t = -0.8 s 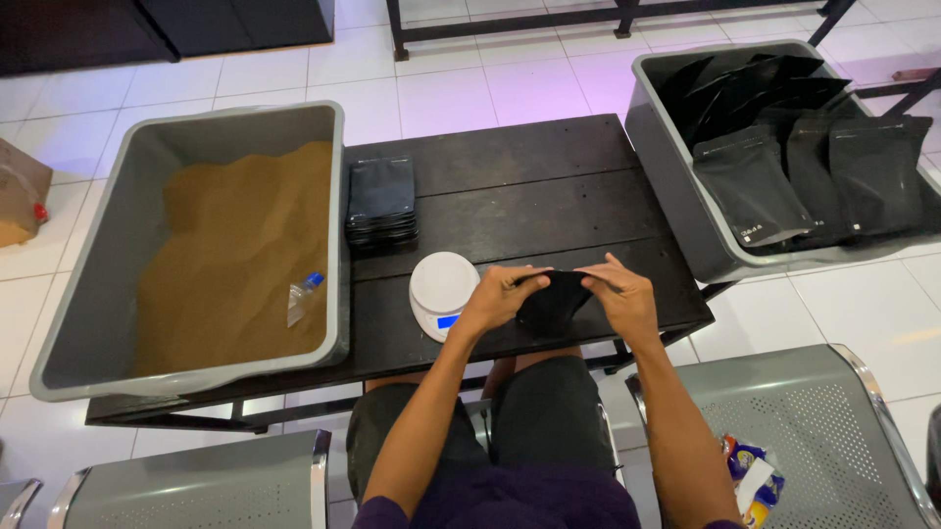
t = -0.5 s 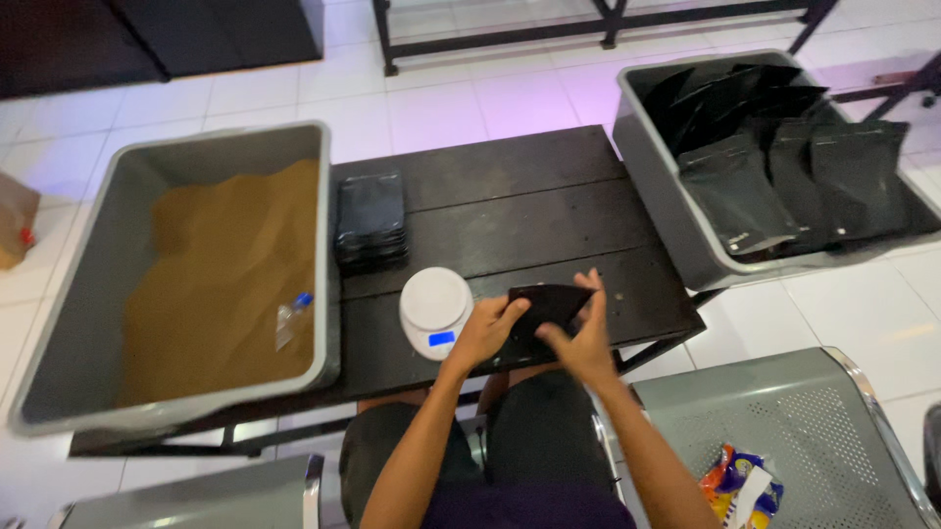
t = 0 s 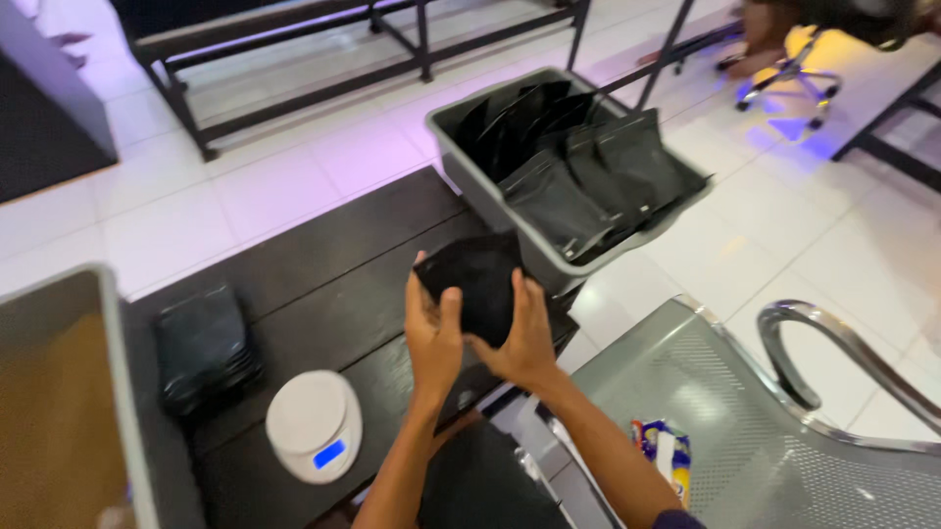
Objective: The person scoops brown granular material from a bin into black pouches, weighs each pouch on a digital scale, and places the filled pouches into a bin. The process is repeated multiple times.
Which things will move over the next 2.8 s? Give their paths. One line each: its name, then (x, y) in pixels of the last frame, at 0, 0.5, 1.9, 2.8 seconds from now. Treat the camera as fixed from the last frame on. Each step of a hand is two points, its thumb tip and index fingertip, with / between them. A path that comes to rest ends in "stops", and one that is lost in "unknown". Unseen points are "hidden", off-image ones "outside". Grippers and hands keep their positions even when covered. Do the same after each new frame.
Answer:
filled black pouch: (475, 284) (615, 127) hidden hidden
empty black pouch: (200, 335) (200, 335) (202, 322) (277, 372)
left hand: (451, 291)/(418, 256) (620, 204)/(608, 171) (233, 433)/(223, 413) (223, 420)/(193, 401)
right hand: (465, 339)/(518, 272) (611, 182)/(651, 115) (221, 354)/(227, 350) (345, 322)/(335, 338)

